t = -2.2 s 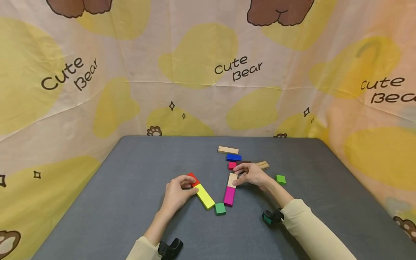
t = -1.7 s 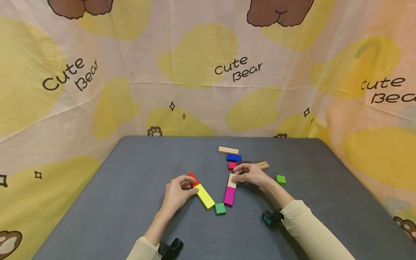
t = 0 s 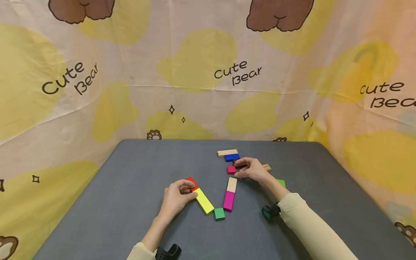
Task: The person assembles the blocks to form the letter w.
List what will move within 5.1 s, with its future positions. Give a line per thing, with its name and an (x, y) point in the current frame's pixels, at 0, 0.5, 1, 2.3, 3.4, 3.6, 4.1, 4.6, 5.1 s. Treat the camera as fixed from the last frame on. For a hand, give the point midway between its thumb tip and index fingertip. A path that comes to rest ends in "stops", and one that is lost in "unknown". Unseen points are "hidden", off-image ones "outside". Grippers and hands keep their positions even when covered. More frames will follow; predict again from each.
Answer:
small pink-red cube: (231, 170) (232, 170) (233, 170) (239, 174) stops
right hand: (233, 170) (230, 170) (232, 169) (239, 173) (239, 175) (239, 175) (238, 172) (239, 170) (252, 163)

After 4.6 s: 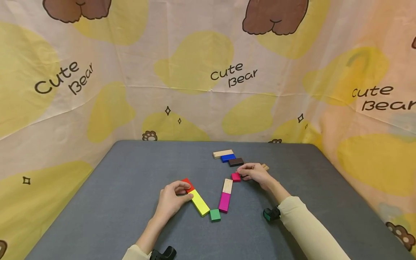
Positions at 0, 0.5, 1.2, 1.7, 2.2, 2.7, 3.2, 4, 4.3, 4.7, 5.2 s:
striped tan wooden block: (265, 167) (265, 167) (265, 167) (261, 169) (262, 170) (264, 168) (257, 182) (249, 190) (248, 189) stops
right hand: (235, 171) (248, 164) (263, 166) (262, 169) (263, 171) (265, 171) (258, 185) (252, 192) stops

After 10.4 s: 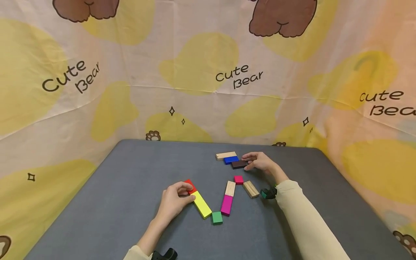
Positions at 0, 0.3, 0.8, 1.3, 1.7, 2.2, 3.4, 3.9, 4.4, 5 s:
dark brown block: (239, 165) (239, 164) (240, 165) (240, 165) (240, 165) (243, 167) (273, 188) (271, 204) (269, 208) (263, 206)
right hand: (241, 163) (241, 163) (242, 164) (242, 164) (242, 164) (245, 167) (276, 189) (274, 204) (271, 210) (265, 209)

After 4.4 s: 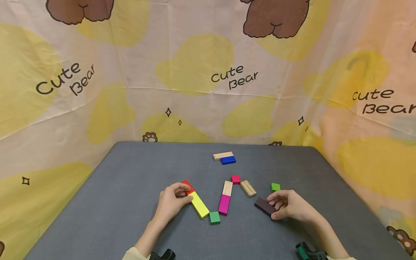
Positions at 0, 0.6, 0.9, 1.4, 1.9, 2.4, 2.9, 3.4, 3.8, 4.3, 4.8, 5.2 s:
dark brown block: (265, 207) (260, 205) stops
right hand: (268, 209) (262, 208) (262, 208) (258, 204) (257, 203) (258, 203) (260, 201) (269, 189) (275, 184) (275, 187) stops

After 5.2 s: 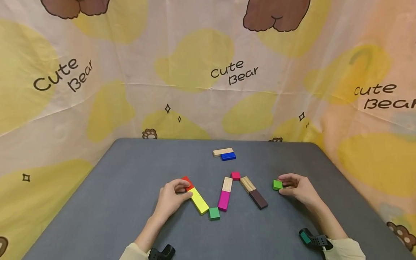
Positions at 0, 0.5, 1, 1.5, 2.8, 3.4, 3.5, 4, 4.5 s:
small lime green cube: (278, 185) (278, 188) (284, 199) (279, 207) (274, 209) stops
right hand: (277, 185) (277, 189) (282, 199) (277, 205) (273, 208) stops

